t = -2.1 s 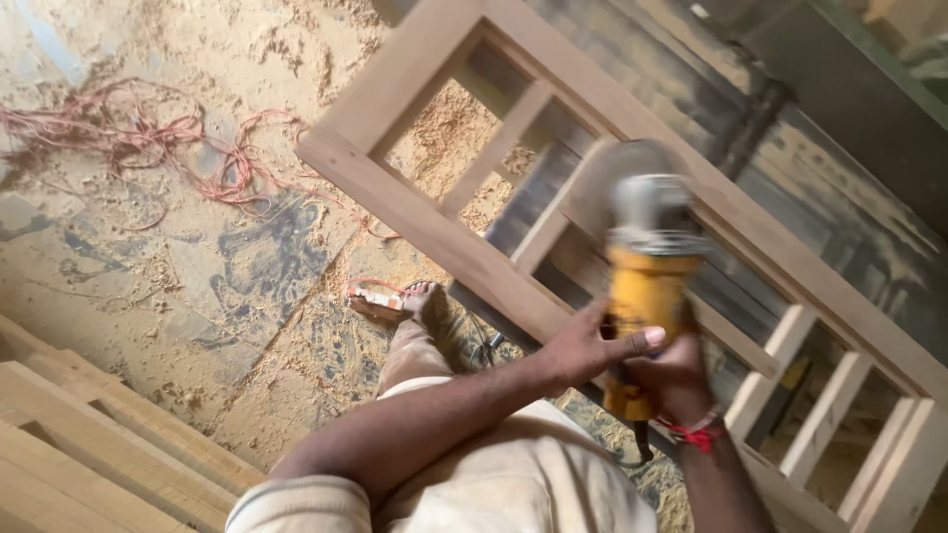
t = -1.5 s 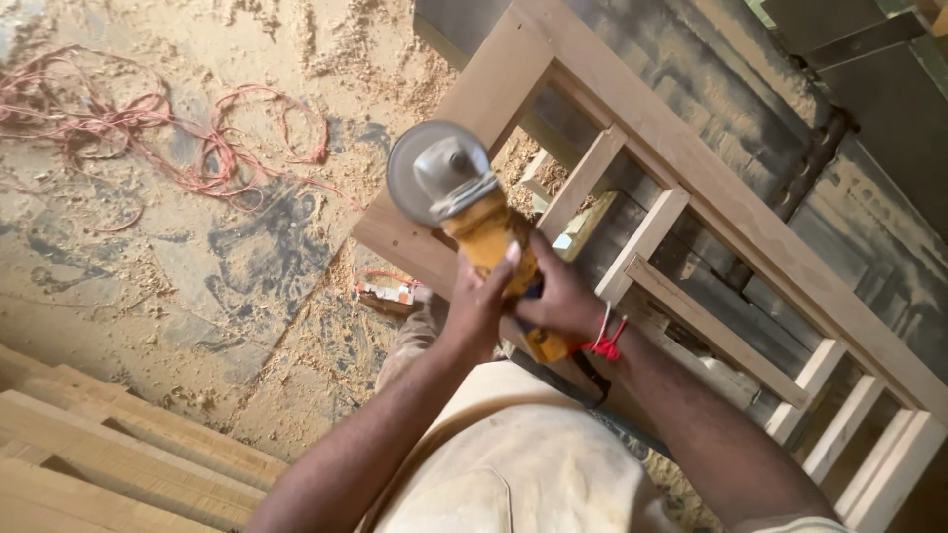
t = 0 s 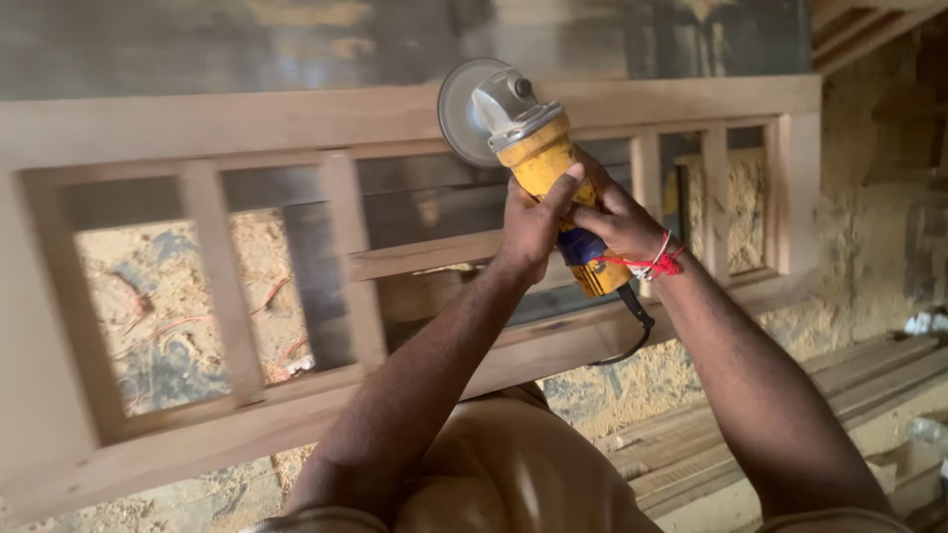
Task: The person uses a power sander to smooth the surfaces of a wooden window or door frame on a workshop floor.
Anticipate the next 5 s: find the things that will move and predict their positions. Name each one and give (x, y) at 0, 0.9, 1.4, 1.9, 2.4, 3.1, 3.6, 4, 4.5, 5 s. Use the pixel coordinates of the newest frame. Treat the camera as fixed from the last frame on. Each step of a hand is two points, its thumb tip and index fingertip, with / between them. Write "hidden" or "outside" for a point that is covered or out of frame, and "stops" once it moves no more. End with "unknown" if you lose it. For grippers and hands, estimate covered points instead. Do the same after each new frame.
yellow angle grinder sander: (539, 166) (779, 183) (807, 258) (775, 169) (736, 128) (738, 126) (624, 125) (532, 144) (282, 226) (329, 209)
left hand: (572, 173)/(556, 163) (819, 196)/(798, 199) (844, 276)/(809, 270) (788, 182)/(755, 192) (758, 139)/(721, 151) (759, 139)/(732, 144) (645, 139)/(623, 137) (558, 153)/(533, 150) (304, 241)/(311, 237) (365, 219)/(375, 214)
right hand: (564, 211)/(563, 145) (785, 227)/(790, 182) (821, 288)/(819, 253) (788, 216)/(800, 177) (724, 176)/(737, 147) (730, 177)/(758, 140) (626, 189)/(655, 129) (548, 212)/(566, 140) (316, 306)/(326, 209) (382, 284)/(374, 232)

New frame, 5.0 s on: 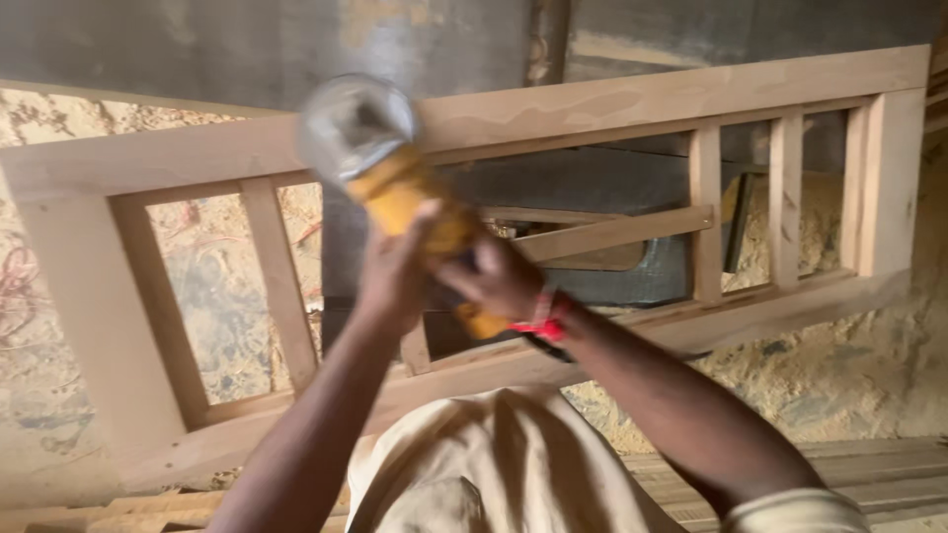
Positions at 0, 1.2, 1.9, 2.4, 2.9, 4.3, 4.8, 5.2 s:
yellow angle grinder sander: (397, 192) (530, 187) (277, 323) (250, 212) (529, 195) (875, 370) (818, 390) (747, 444)
left hand: (428, 211)/(436, 201) (552, 196)/(547, 184) (284, 336)/(298, 301) (259, 223)/(273, 200) (556, 202)/(551, 188) (919, 401)/(866, 376) (835, 424)/(802, 399) (803, 480)/(777, 465)
right hand: (433, 265)/(433, 214) (556, 242)/(557, 178) (326, 367)/(302, 291) (322, 263)/(301, 189) (560, 255)/(557, 187) (886, 420)/(877, 381) (815, 446)/(814, 409) (742, 497)/(741, 449)

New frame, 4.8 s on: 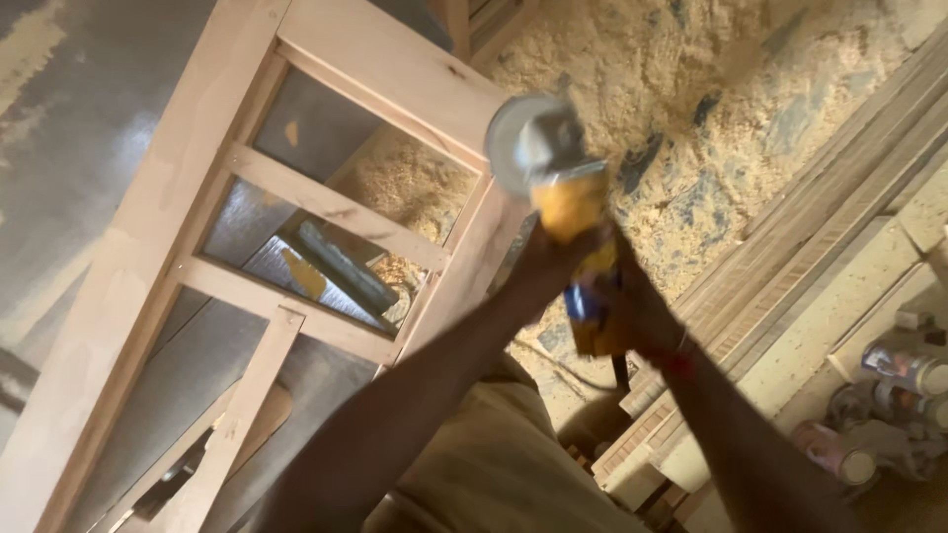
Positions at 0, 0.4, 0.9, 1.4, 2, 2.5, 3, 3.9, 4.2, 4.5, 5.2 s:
yellow angle grinder sander: (573, 210) (510, 347) (540, 262) (426, 351) (353, 408) (617, 103) (388, 358) outside outside (282, 461) (499, 181)
left hand: (603, 237)/(585, 219) (550, 359)/(547, 345) (574, 283)/(558, 267) (442, 375)/(446, 338) (366, 491)/(344, 456) (297, 475)/(247, 472) (334, 470)/(293, 453) outside outside/(224, 517) (282, 503)/(281, 448) (306, 423)/(191, 429)
right hand: (585, 286)/(595, 224) (537, 398)/(553, 326) (553, 331)/(567, 256) (465, 403)/(459, 325) (387, 468)/(368, 377) (620, 172)/(626, 107) (438, 406)/(396, 338) outside outside/(217, 506) (358, 483)/(284, 432) (536, 246)/(521, 183)

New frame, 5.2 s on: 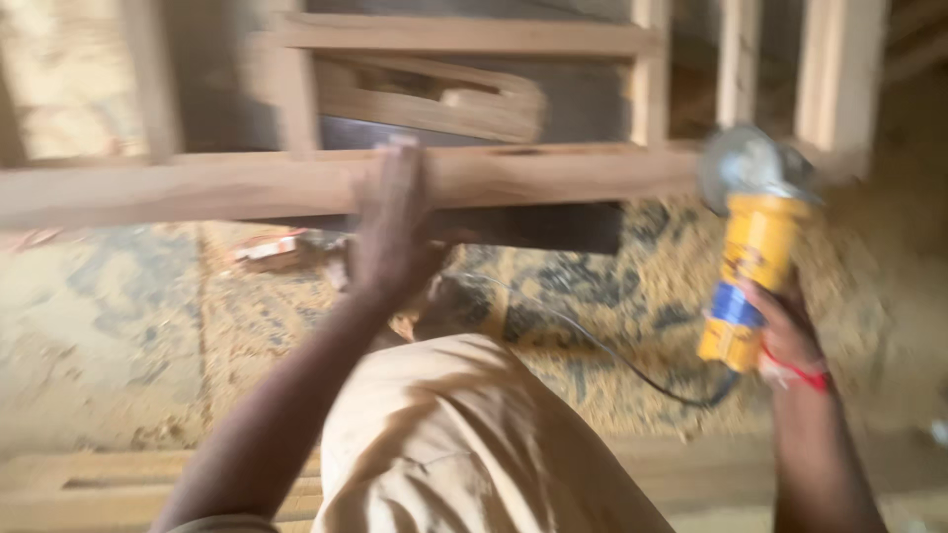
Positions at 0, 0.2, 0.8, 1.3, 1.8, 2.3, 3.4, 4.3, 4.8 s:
yellow angle grinder sander: (758, 244) (722, 239) (321, 207) (32, 98) (73, 177) (120, 192) (603, 250) (506, 262) (83, 234)
left hand: (467, 241)/(413, 152) (189, 180)/(31, 136) (223, 286)/(213, 258) (1, 91)/(64, 89) (32, 165)/(80, 155) (95, 193)/(138, 189) (634, 270)/(619, 250) (164, 254)/(149, 235) (85, 240)/(146, 221)
right hand: (745, 288)/(751, 258) (707, 285)/(712, 259) (343, 270)/(343, 203) (117, 138)/(70, 66) (156, 216)/(111, 142) (193, 245)/(164, 177) (608, 311)/(613, 255) (510, 322)/(528, 259) (155, 280)/(109, 188)

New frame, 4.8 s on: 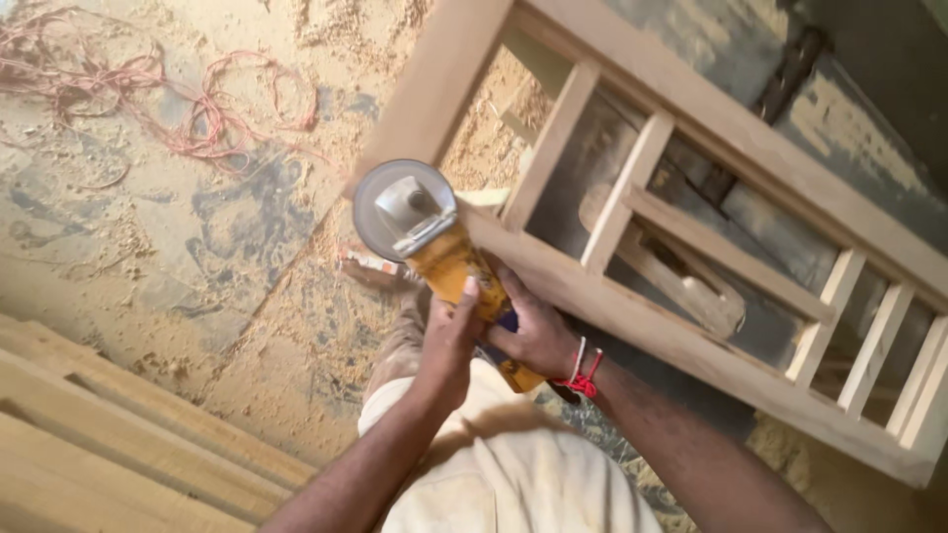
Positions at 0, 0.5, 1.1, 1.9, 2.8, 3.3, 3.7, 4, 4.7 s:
yellow angle grinder sander: (447, 266) (515, 25) (496, 181) (441, 184) (711, 427) outside outside (902, 478) (901, 478)
left hand: (472, 285)/(477, 273) (542, 18)/(543, 33) (515, 185)/(497, 175) (461, 186)/(455, 183) (745, 463)/(724, 444) outside outside (926, 505)/(886, 484) (928, 507)/(882, 482)
right hand: (476, 328)/(489, 248) (542, 80)/(543, 43) (510, 236)/(521, 171) (471, 244)/(473, 183) (700, 479)/(718, 434) outside outside (891, 511)/(905, 492) (900, 515)/(902, 488)

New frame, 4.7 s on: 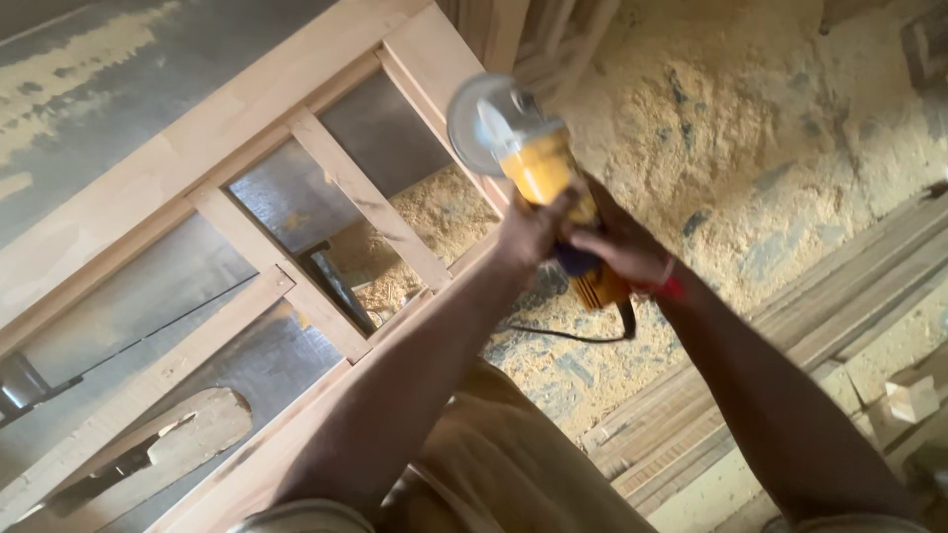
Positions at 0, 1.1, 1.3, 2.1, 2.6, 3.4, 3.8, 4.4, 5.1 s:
yellow angle grinder sander: (542, 176) (558, 196) (525, 83) (228, 187) outside outside outside outside (302, 129)
left hand: (572, 185)/(554, 179) (584, 210)/(564, 209) (547, 100)/(539, 114) (236, 194)/(260, 183) outside outside outside outside (318, 137)/(343, 130)
right hand: (562, 230)/(564, 169) (571, 245)/(582, 195) (534, 141)/(542, 83) (272, 236)/(258, 164) (24, 427)/outside outside outside (6, 466)/outside (352, 178)/(339, 125)

